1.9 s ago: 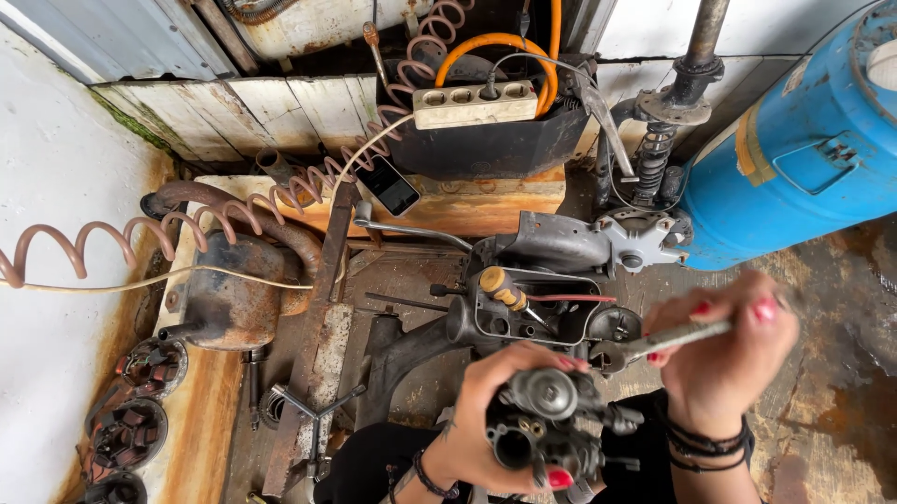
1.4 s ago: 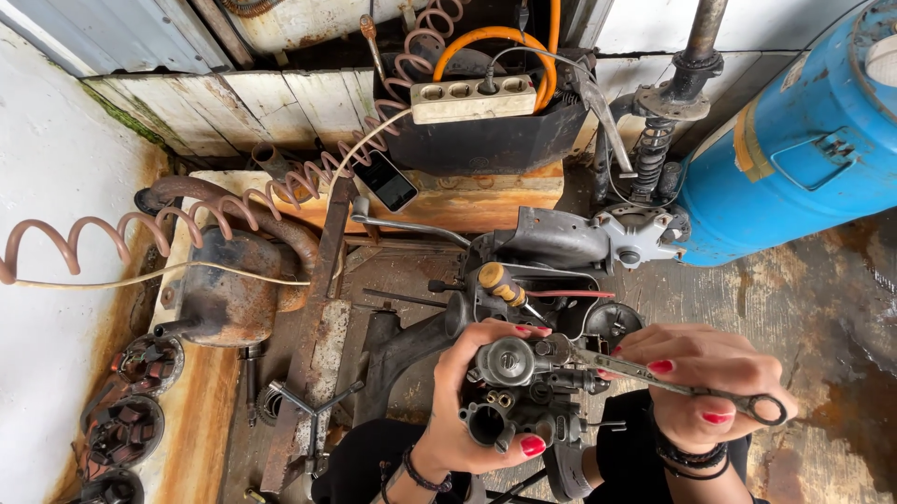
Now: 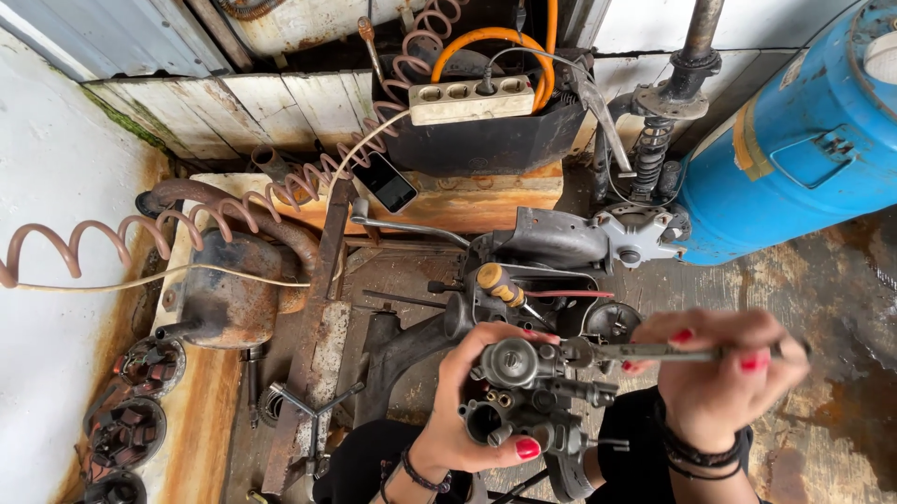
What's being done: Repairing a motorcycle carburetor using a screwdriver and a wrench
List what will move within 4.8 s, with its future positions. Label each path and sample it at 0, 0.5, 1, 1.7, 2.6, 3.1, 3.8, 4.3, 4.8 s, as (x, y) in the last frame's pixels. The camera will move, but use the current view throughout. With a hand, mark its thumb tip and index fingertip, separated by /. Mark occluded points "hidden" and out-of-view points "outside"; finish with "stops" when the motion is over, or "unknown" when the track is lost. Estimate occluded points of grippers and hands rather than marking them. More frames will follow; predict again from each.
grey metal carburetor: (527, 399) (520, 401) (515, 394) (520, 393) (517, 395) (522, 405) (518, 409) (513, 402) (524, 421)
steel combination wrench: (678, 353) (660, 386) (642, 379) (627, 333) (657, 378) (662, 388) (671, 408) (643, 400) (647, 343)
left hand: (535, 440)/(533, 347) (536, 438)/(520, 343) (539, 429)/(516, 338) (541, 427)/(520, 341) (538, 433)/(521, 343) (537, 445)/(525, 348) (538, 448)/(528, 350) (530, 437)/(516, 342) (539, 465)/(540, 363)
right hand: (743, 350)/(721, 361) (703, 412)/(656, 381) (673, 403)/(636, 375) (669, 327)/(640, 335) (704, 416)/(663, 379) (722, 419)/(663, 384) (738, 448)/(681, 405) (696, 452)/(646, 398) (693, 319)/(654, 341)

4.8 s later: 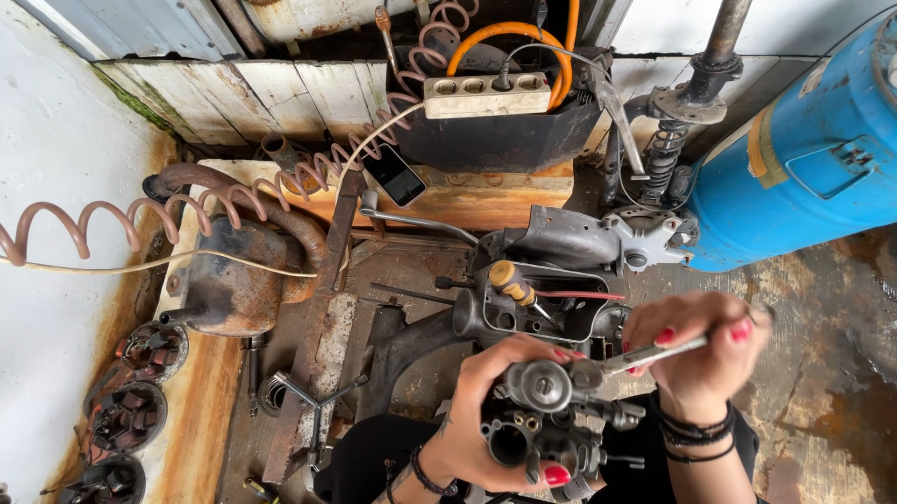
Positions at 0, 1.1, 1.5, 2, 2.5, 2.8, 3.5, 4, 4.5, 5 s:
grey metal carburetor: (544, 423) (545, 410) (541, 408) (525, 399) (541, 418) (566, 441) (536, 400) (523, 386) (523, 388) (545, 416)
steel combination wrench: (669, 349) (685, 433) (695, 425) (648, 412) (669, 358) (676, 352) (693, 365) (641, 388) (641, 356) (647, 323)
left hand: (560, 468)/(561, 364) (567, 448)/(550, 351) (562, 443)/(543, 347) (548, 437)/(527, 339) (557, 461)/(550, 359) (579, 481)/(589, 385) (554, 439)/(543, 345) (548, 414)/(521, 331) (546, 418)/(522, 331) (557, 456)/(564, 362)
right hand: (718, 325)/(676, 346) (710, 472)/(672, 418) (746, 462)/(679, 416) (701, 464)/(642, 410) (731, 343)/(669, 362) (713, 306)/(675, 354) (766, 363)/(722, 359) (682, 441)/(636, 382) (698, 373)/(640, 365) (688, 283)/(645, 326)

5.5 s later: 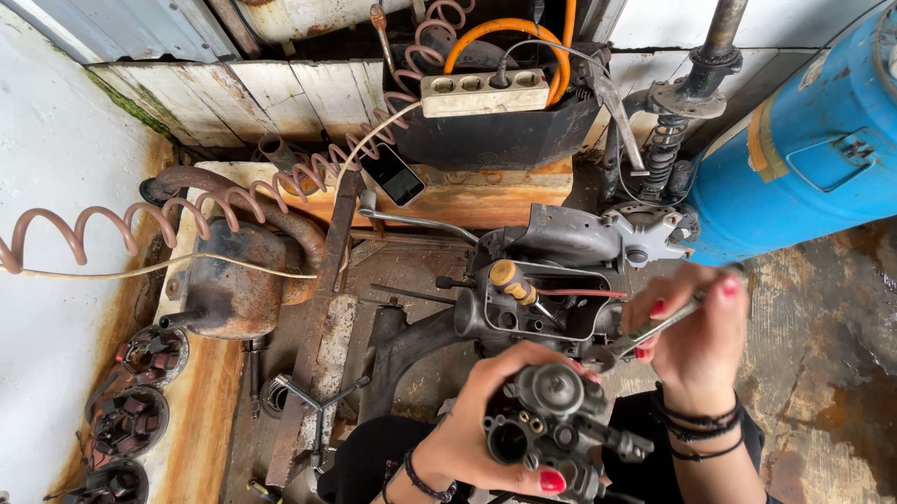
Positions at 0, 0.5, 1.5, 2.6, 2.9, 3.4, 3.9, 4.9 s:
grey metal carburetor: (551, 428) (528, 392) (533, 399) (528, 397) (529, 398) (523, 392) (530, 397) (539, 411)
steel combination wrench: (664, 321) (662, 394) (645, 333) (671, 365) (668, 378) (645, 386) (663, 362) (687, 407)
left hand: (558, 476)/(577, 375) (554, 428)/(536, 337) (555, 433)/(542, 342) (553, 433)/(534, 340) (553, 432)/(533, 338) (550, 423)/(520, 333) (553, 429)/(532, 338) (560, 448)/(543, 350)
right hand: (718, 287)/(665, 319) (716, 457)/(655, 390) (717, 332)/(653, 333) (766, 390)/(669, 363) (744, 421)/(663, 370) (713, 447)/(643, 383) (742, 388)/(658, 360) (773, 465)/(688, 408)

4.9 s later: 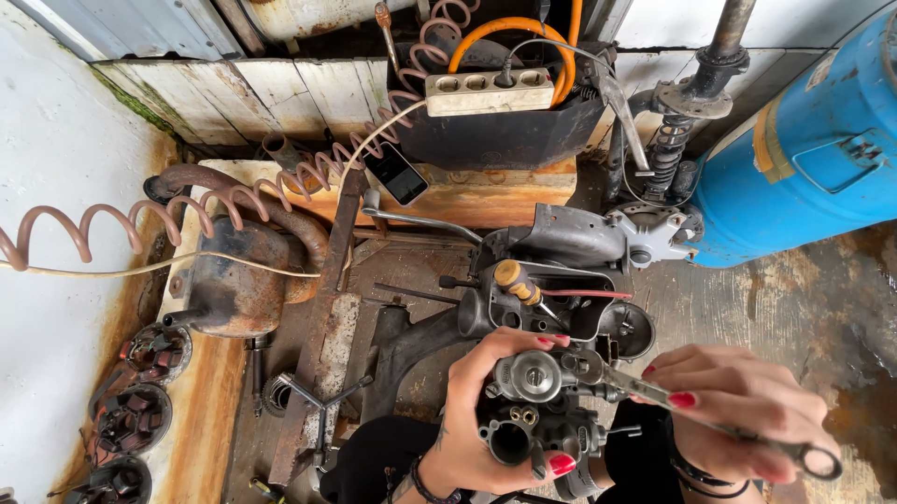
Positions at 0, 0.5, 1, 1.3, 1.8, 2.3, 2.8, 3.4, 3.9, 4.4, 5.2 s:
grey metal carburetor: (544, 412) (543, 412) (561, 430) (547, 412) (549, 410) (559, 429) (546, 418) (541, 406) (538, 402) (528, 394) (532, 398)
steel combination wrench: (692, 409) (683, 407) (633, 324) (679, 325) (691, 401) (643, 333) (695, 343) (672, 434) (662, 417) (640, 400) (650, 377)
left hand: (565, 449)/(547, 351) (565, 450)/(546, 351) (575, 471)/(578, 367) (566, 446)/(559, 349) (568, 447)/(556, 351) (571, 467)/(575, 368) (561, 463)/(558, 358) (562, 439)/(547, 343) (561, 435)/(540, 340) (553, 430)/(528, 335) (556, 432)/(534, 342)
right hand: (779, 467)/(693, 409) (748, 469)/(672, 405) (675, 261)/(638, 314) (742, 296)/(675, 327) (769, 426)/(685, 394) (691, 277)/(648, 326) (787, 332)/(696, 352) (640, 430)/(658, 418) (737, 488)/(664, 408) (689, 454)/(627, 393) (700, 413)/(643, 375)

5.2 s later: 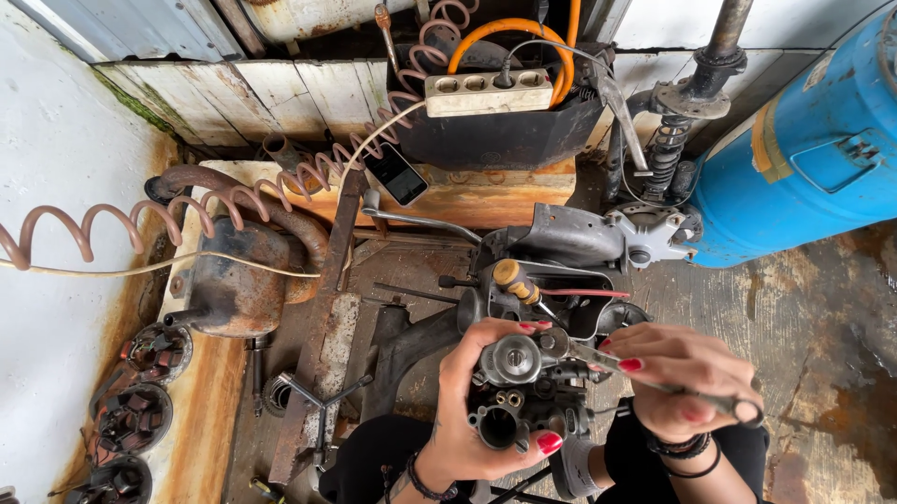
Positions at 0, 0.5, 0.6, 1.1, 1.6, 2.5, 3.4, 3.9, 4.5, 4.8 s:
grey metal carburetor: (528, 396) (543, 420) (544, 424) (571, 454) (541, 408) (533, 409) (529, 408) (524, 405) (556, 435) (576, 455)
steel combination wrench: (646, 375) (668, 354) (667, 353) (645, 348) (673, 438) (623, 440) (628, 431) (636, 379) (672, 347) (669, 358)
left hand: (552, 429)/(531, 341) (558, 465)/(555, 362) (558, 471)/(561, 367) (583, 495)/(601, 404) (568, 438)/(538, 348) (562, 440)/(530, 345) (555, 441)/(528, 341) (553, 437)/(522, 339) (577, 468)/(576, 376) (591, 490)/(609, 410)
right hand: (696, 411)/(640, 374) (741, 346)/(653, 355) (739, 336)/(656, 355) (670, 276)/(640, 337) (676, 459)/(671, 424) (612, 450)/(610, 426) (659, 494)/(615, 421) (684, 397)/(632, 380) (710, 311)/(658, 354) (691, 299)/(658, 362)

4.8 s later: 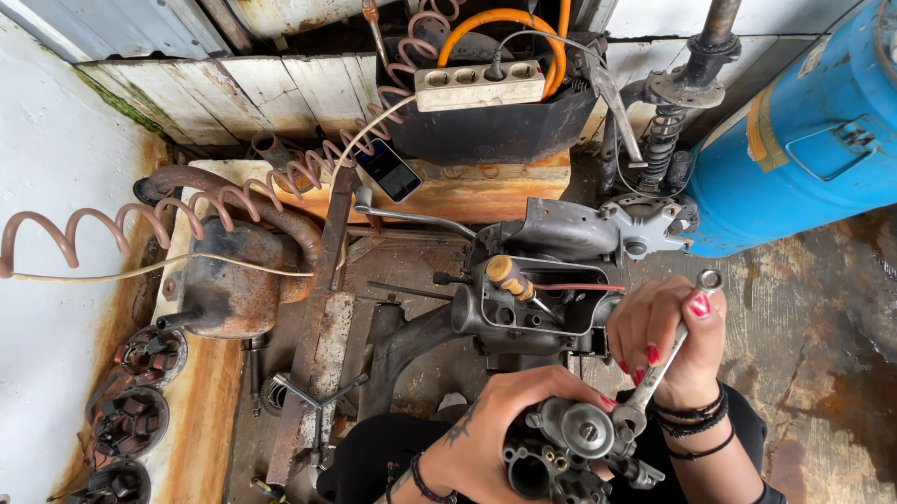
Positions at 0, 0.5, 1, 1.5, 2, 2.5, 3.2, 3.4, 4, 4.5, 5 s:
grey metal carburetor: (572, 455) (528, 392) (517, 390) (517, 389) (520, 396) (528, 402) (525, 400) (523, 400) (524, 403) (527, 409) (555, 450)
steel combination wrench: (666, 354) (682, 420) (622, 407) (610, 410) (629, 403) (640, 387) (654, 376) (653, 368) (655, 372) (651, 353) (639, 350)
left hand: (587, 491)/(605, 408) (553, 429)/(528, 337) (542, 421)/(513, 331) (545, 424)/(516, 330) (545, 427)/(521, 335) (552, 432)/(533, 338) (547, 433)/(524, 339) (546, 433)/(523, 339) (545, 438)/(528, 339) (544, 444)/(534, 349) (569, 493)/(591, 404)
right hand: (687, 294)/(654, 357) (710, 453)/(665, 401) (649, 473)/(606, 395) (623, 479)/(593, 393) (663, 465)/(613, 392) (685, 430)/(628, 379) (718, 394)/(644, 366) (719, 377)/(642, 358) (719, 387)/(647, 362) (711, 341)/(641, 350) (652, 292)/(630, 349)

